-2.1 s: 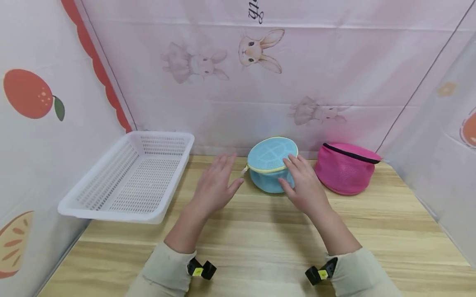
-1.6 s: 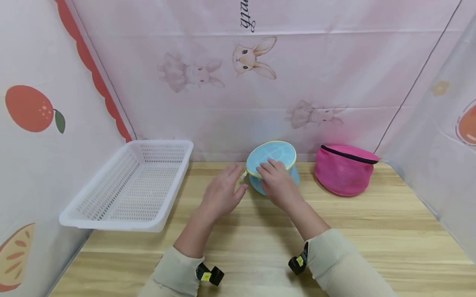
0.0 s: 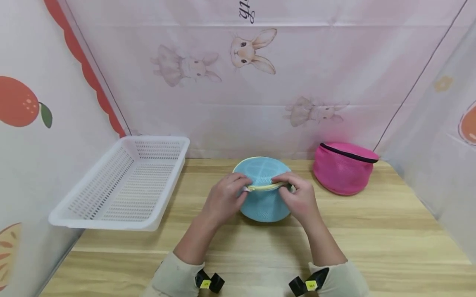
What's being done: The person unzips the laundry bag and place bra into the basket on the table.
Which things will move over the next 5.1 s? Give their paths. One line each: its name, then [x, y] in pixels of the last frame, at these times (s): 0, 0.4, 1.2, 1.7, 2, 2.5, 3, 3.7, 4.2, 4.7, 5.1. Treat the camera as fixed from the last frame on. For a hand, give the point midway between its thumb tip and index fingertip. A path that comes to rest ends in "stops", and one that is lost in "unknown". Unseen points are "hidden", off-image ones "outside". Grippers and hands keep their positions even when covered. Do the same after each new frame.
blue mesh laundry bag with yellow zipper: [263, 188] [262, 191] [258, 191] [254, 195] [256, 196] [253, 190] [254, 188] [253, 190] stops
left hand: [247, 186] [253, 189] [253, 188] [252, 202] [257, 203] [258, 190] [261, 186] [258, 191] [257, 193] [256, 193] [253, 190]
right hand: [274, 183] [259, 190] [255, 190] [255, 204] [261, 205] [259, 188] [260, 184] [261, 186] [262, 188] [265, 190] [260, 192]

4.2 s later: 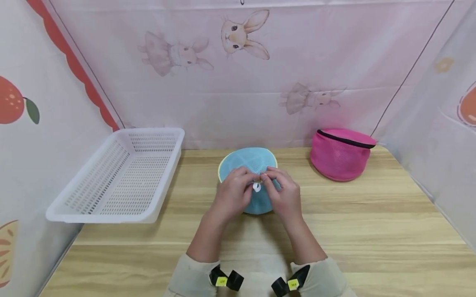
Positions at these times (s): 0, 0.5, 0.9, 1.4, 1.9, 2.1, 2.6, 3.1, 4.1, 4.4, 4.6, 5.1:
right hand: [258, 176] [262, 178] [256, 180] [256, 179] [251, 181] [252, 180] [255, 180] [260, 179] [254, 183] stops

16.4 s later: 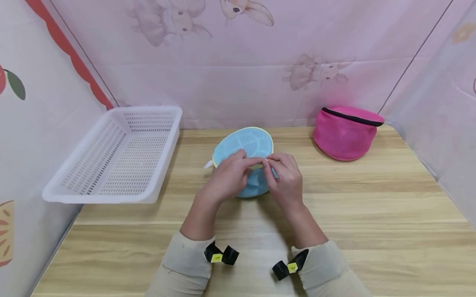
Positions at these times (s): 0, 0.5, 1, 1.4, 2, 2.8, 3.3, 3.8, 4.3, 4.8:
blue mesh laundry bag with yellow zipper: [245, 161] [246, 161] [247, 161] [247, 162] [247, 162] [248, 163] [249, 162] [254, 160] stops
right hand: [260, 160] [261, 160] [253, 165] [253, 166] [256, 166] [261, 162] [262, 163] [257, 165] [255, 166] [260, 164]

